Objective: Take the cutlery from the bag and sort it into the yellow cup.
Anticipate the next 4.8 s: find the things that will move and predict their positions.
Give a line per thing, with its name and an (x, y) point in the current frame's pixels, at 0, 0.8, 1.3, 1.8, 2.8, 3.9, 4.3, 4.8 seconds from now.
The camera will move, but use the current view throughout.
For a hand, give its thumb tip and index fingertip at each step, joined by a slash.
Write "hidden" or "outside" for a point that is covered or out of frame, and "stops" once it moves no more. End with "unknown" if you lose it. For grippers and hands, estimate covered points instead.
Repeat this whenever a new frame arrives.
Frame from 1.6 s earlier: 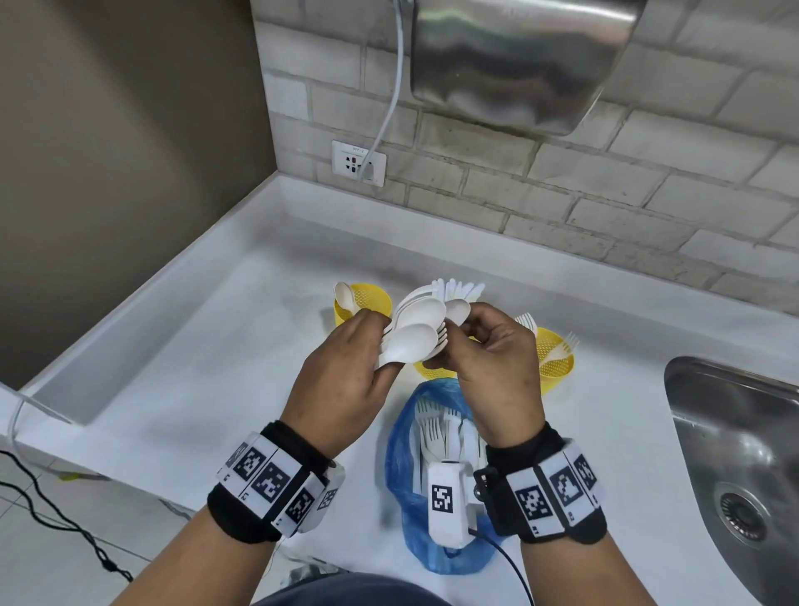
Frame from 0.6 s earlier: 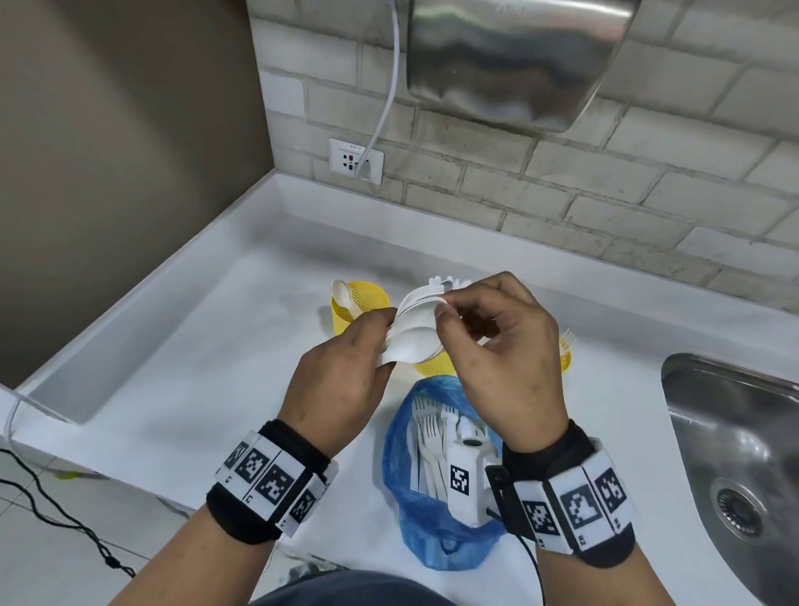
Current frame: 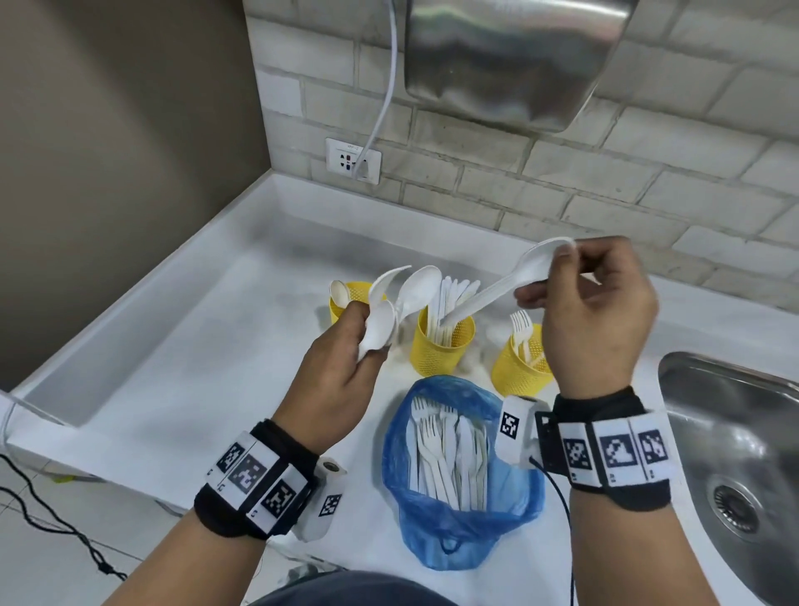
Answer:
bunch of white plastic spoons: (390, 312) (415, 327) (408, 320) (423, 314) (417, 310) (408, 301) (393, 280) (368, 281)
small bunch of white plastic forks: hidden (433, 340) (424, 339) (415, 338) (416, 351) (414, 363) (431, 340) (503, 317)
left hand: (382, 338)/(377, 340) (398, 359)/(404, 322) (381, 355)/(384, 329) (370, 349)/(371, 334) (388, 360)/(398, 344) (411, 363)/(408, 360) (406, 350)/(406, 335) (410, 376)/(386, 346)
right hand: (570, 242)/(568, 259) (454, 297)/(448, 287) (423, 329)/(430, 324) (524, 267)/(530, 271) (449, 292)/(442, 279) (452, 309)/(440, 277) (388, 328)/(400, 294) (531, 280)/(506, 293)

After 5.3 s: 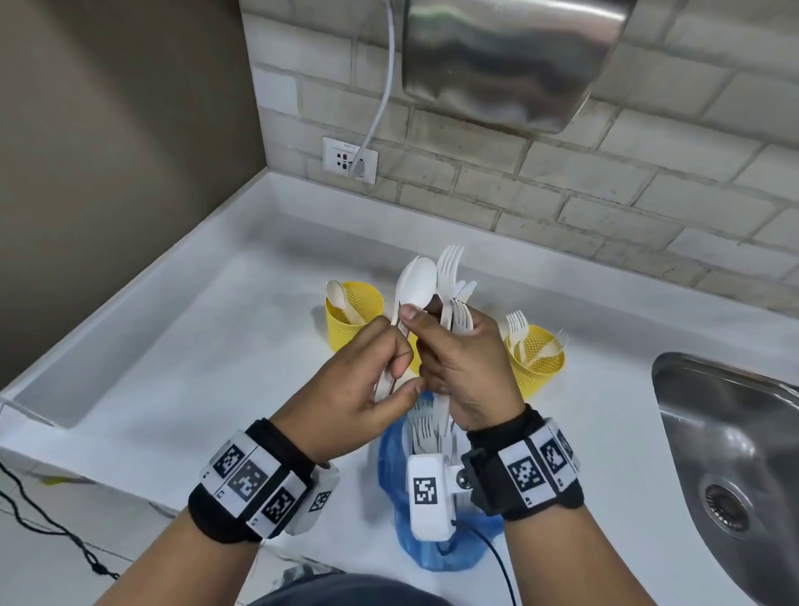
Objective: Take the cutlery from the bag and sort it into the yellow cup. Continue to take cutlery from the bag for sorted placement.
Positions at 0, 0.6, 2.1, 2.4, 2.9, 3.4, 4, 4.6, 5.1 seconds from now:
bunch of white plastic spoons: (409, 297) (376, 301) (365, 298) stops
small bunch of white plastic forks: (449, 312) (440, 307) (528, 347) stops
blue plastic bag: (437, 485) (437, 485) (437, 485) (437, 485) (454, 477) (455, 488) (476, 484) (497, 484) (501, 491)
large bunch of mixed white cutlery: (427, 435) (427, 435) (427, 435) (427, 435) (427, 435) (430, 457) (439, 440) (450, 441) (450, 446)
left hand: (414, 379)/(396, 375) (394, 333)/(392, 328) (356, 329)/(361, 322) (377, 329)/(371, 313) (444, 508)/(424, 510) (455, 478)/(414, 469) (462, 487)/(448, 450) (483, 465)/(438, 422) (463, 461)/(450, 462)
right hand: (408, 311)/(423, 326) (409, 311)/(412, 296) (532, 373)/(529, 365) (536, 367)/(532, 366) (476, 499)/(479, 522) (452, 486)/(461, 491) (469, 463)/(472, 451) (481, 446)/(477, 429) (479, 461)/(479, 437)

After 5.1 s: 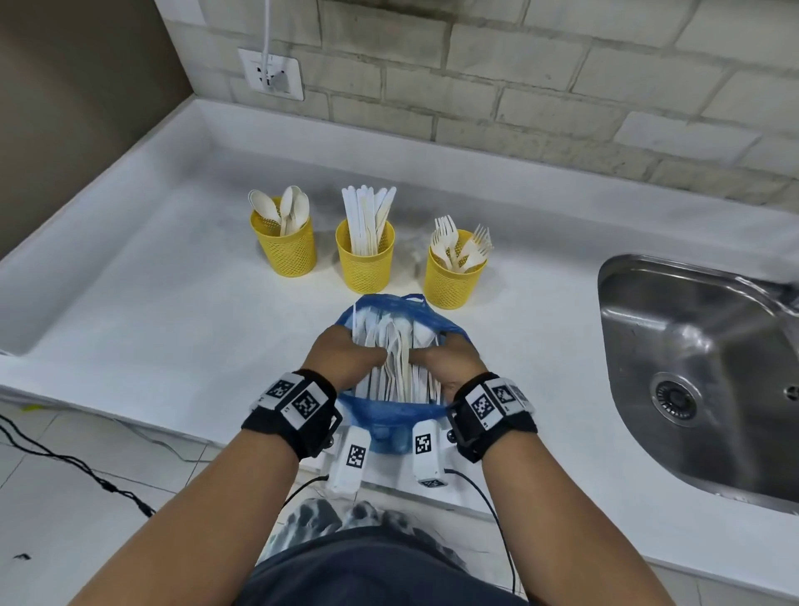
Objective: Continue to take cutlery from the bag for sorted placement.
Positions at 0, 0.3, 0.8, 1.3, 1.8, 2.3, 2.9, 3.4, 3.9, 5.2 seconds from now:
blue plastic bag: (395, 372) (398, 367) (397, 362) (398, 360) (397, 359) (412, 387) stops
large bunch of mixed white cutlery: (393, 356) (394, 352) (396, 346) (395, 342) (400, 341) (408, 337) (392, 335) (383, 269) (410, 263) (415, 265)
left hand: (381, 358)/(371, 360) (397, 365)/(378, 341) (388, 333)/(362, 331) (400, 360)/(369, 332) (380, 340)/(365, 321) (426, 369)/(415, 313) (417, 344)/(393, 301) (410, 282)/(391, 248) (443, 298)/(421, 242) (454, 301)/(446, 262)
right hand: (399, 358)/(407, 341) (398, 349)/(405, 335) (416, 341)/(431, 332) (406, 338)/(415, 325) (415, 338)/(418, 323) (420, 338)/(399, 336) (422, 353)/(392, 334) (408, 330)/(386, 303) (393, 342)/(386, 326) (407, 318)/(390, 283)

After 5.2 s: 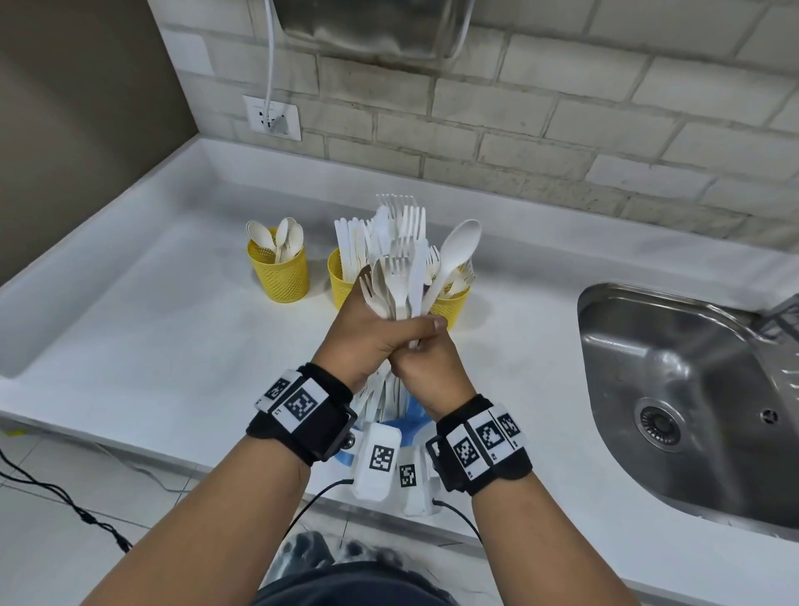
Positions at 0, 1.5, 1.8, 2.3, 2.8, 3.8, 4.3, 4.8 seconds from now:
large bunch of mixed white cutlery: (399, 290) (392, 283) (380, 277) (406, 291) (381, 277) (292, 249) (257, 254) (264, 258)
left hand: (434, 323)/(428, 287) (413, 307)/(419, 287) (416, 294)/(406, 280) (440, 324)/(426, 287) (417, 300)/(421, 278) (313, 275)/(312, 257) (281, 283)/(283, 258) (284, 295)/(288, 277)
right hand: (392, 340)/(376, 307) (409, 286)/(390, 279) (427, 296)/(386, 318) (402, 310)/(385, 289) (406, 302)/(382, 290) (322, 255)/(313, 246) (274, 222)/(271, 204) (275, 212)/(289, 210)

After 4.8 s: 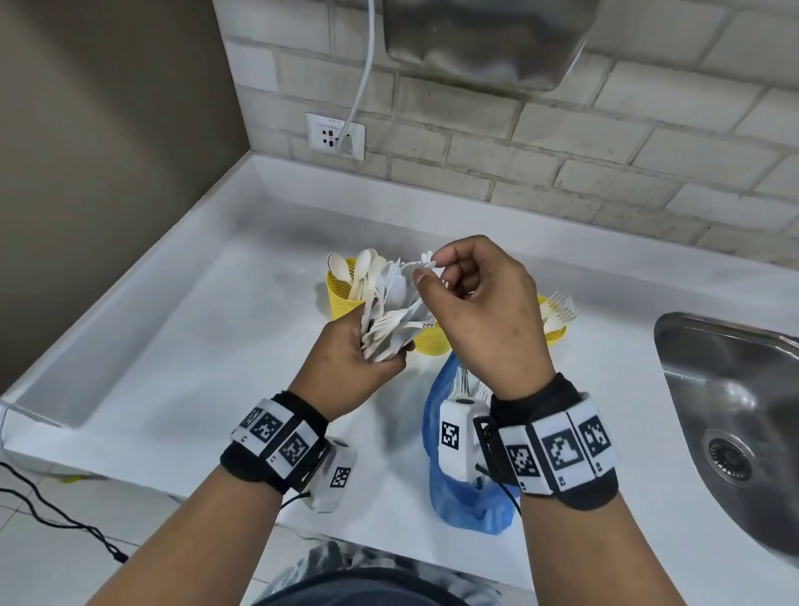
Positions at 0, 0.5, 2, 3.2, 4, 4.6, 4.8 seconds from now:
large bunch of mixed white cutlery: (392, 312) (386, 306) (375, 292) (383, 288) stops
bunch of white plastic knives: hidden hidden (407, 250) (420, 230) (439, 217) (497, 212) (511, 215)
left hand: (401, 348)/(407, 328) (396, 344)/(403, 326) (382, 337)/(388, 319) (383, 330)/(390, 313) stops
right hand: (421, 268)/(434, 264) (421, 259)/(433, 263) (399, 254)/(392, 244) (422, 207)/(443, 180) (435, 219)/(438, 199) (522, 187)/(510, 178) (536, 188)/(523, 176)

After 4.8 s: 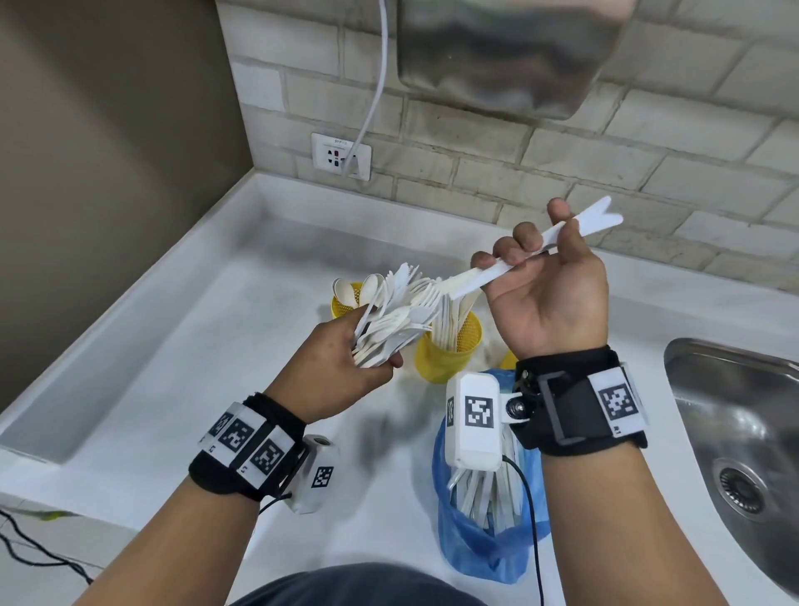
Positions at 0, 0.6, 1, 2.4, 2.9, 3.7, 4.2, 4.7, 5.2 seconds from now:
large bunch of mixed white cutlery: (393, 321) (364, 311) (364, 308) (401, 337) (405, 331) (404, 331) (396, 327) (381, 305) (368, 317)
bunch of white plastic knives: (531, 250) (553, 234) (477, 285) (434, 271) (500, 238) (506, 246) (572, 251) (597, 253) (487, 265)
left hand: (389, 361)/(399, 347) (385, 350)/(393, 334) (399, 342)/(398, 331) (391, 368)/(395, 345) (389, 366)/(389, 346) (384, 362)/(388, 336) (381, 353)/(382, 325) (377, 353)/(393, 346) (397, 360)/(406, 333)
right hand: (557, 222)/(545, 211) (508, 203)/(512, 256) (419, 265)/(426, 297) (436, 294)/(431, 283) (467, 279)/(467, 275) (449, 276)/(446, 285) (542, 240)/(531, 237) (595, 228)/(570, 240) (418, 258)/(434, 304)

